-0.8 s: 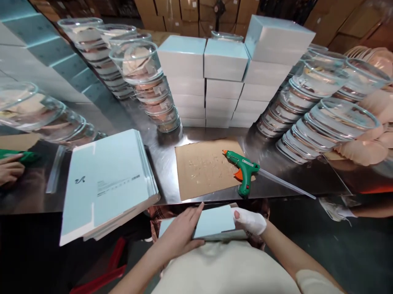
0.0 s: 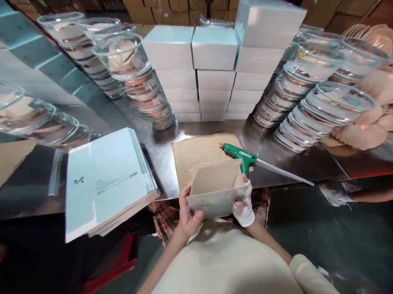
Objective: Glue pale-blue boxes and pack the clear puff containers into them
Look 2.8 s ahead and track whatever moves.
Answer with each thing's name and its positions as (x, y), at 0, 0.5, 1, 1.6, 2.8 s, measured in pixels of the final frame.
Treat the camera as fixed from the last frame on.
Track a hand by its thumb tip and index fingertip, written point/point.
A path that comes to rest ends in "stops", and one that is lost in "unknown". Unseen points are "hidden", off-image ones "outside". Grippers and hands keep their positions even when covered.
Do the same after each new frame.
green hot glue gun: (241, 155) (241, 155) (248, 156) (246, 191) (237, 153)
pale-blue cardboard box: (216, 191) (223, 197) (214, 201) (219, 201) (219, 200)
left hand: (199, 206)/(192, 183) (214, 210)/(209, 197) (206, 199)/(202, 192) (217, 188)/(213, 181) (205, 195)/(202, 187)
right hand: (237, 201)/(234, 169) (244, 177)/(249, 169) (250, 165)/(251, 169) (234, 201)/(239, 201) (232, 166)/(229, 161)

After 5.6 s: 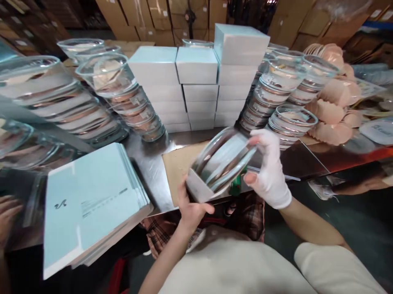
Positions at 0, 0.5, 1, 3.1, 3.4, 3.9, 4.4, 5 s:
green hot glue gun: (236, 183) (236, 183) (230, 167) hidden (246, 200) (243, 185) (230, 166) (227, 166)
pale-blue cardboard box: (206, 186) (197, 184) (197, 187) (211, 202) (216, 205) (213, 204) (209, 208) (209, 213)
left hand: (214, 207)/(188, 176) (187, 209)/(182, 193) (193, 207)/(184, 197) (205, 202)/(201, 193) (212, 197)/(207, 191) (208, 201)/(203, 194) (197, 201)/(192, 194) (192, 196)/(180, 185)
right hand: (255, 170)/(248, 136) (214, 178)/(212, 170) (233, 178)/(239, 180) unknown

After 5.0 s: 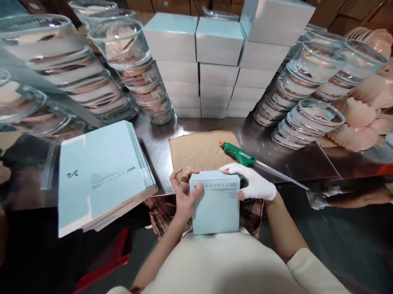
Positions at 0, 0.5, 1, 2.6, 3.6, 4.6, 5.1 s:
green hot glue gun: (239, 154) (239, 154) (239, 154) (239, 154) (239, 154) (276, 146) (240, 179)
pale-blue cardboard box: (216, 203) (219, 201) (219, 105) (224, 10) stops
pale-blue cardboard box: (99, 174) (99, 174) (99, 174) (218, 201) (214, 188) (215, 194) (219, 200)
left hand: (200, 183)/(188, 171) (200, 180)/(200, 179) (159, 172)/(153, 151) (195, 214)/(192, 183) unknown
right hand: (237, 194)/(221, 175) (237, 179)/(231, 170) (231, 135)/(231, 118) (234, 190)/(223, 190) (238, 189)/(232, 178) (259, 162)/(257, 163) (233, 193)/(234, 189)

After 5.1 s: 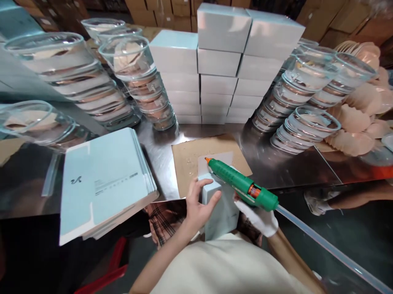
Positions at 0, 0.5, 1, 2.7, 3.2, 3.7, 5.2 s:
green hot glue gun: (241, 185) (253, 178) (243, 163) (243, 167) stops
pale-blue cardboard box: (219, 206) (219, 200) (217, 204) hidden (201, 172) (228, 182) (205, 180)
left hand: (217, 191)/(211, 183) (213, 192)/(207, 184) (205, 195)/(200, 186) unknown
right hand: (234, 199)/(234, 195) (246, 191)/(249, 192) (242, 163)/(241, 171) (298, 117)/(305, 116) (290, 123)/(302, 113) (335, 119)/(368, 63) (264, 173)/(264, 172)

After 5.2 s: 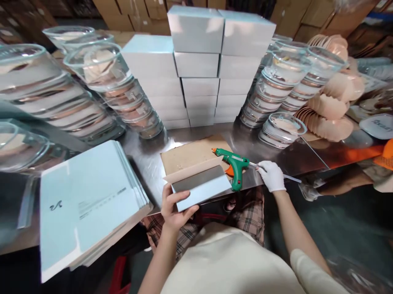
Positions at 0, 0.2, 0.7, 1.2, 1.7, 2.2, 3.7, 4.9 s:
green hot glue gun: (234, 164) (234, 164) (241, 160) (235, 186) (245, 174) (233, 163) hidden (231, 165)
pale-blue cardboard box: (198, 184) (198, 185) (203, 206) (213, 206) (211, 201) (208, 205) (205, 158) (138, 23)
pale-blue cardboard box: (85, 203) (85, 203) (85, 203) (85, 203) (85, 203) (85, 203) (85, 203) outside
left hand: (194, 205)/(186, 195) (196, 205)/(187, 193) (192, 196)/(187, 192) (211, 190)/(205, 185) (206, 192)/(199, 187) (198, 195)/(192, 190) (154, 192)/(150, 170) (35, 244)/outside
right hand: (257, 168)/(256, 166) (249, 168)/(253, 168) (240, 168)/(245, 169) (228, 202)/(229, 197) (240, 190)/(245, 190) (234, 163)/(237, 170) (219, 172)/(220, 163) (206, 131)/(204, 124)

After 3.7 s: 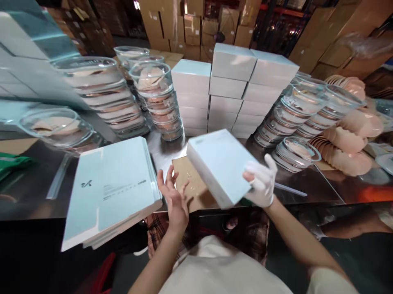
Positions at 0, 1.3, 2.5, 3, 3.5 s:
pale-blue cardboard box: (222, 167) (191, 57) stops
pale-blue cardboard box: (109, 188) (51, 170) (214, 235) (214, 210) (224, 206)
left hand: (175, 188)/(171, 169) (77, 212)/(19, 210) (200, 230)/(200, 208) (203, 223)/(198, 209) unknown
right hand: (232, 183)/(235, 174) (221, 143)/(220, 136) (229, 219)/(229, 228) (236, 223)/(250, 187) (246, 209)/(239, 194)

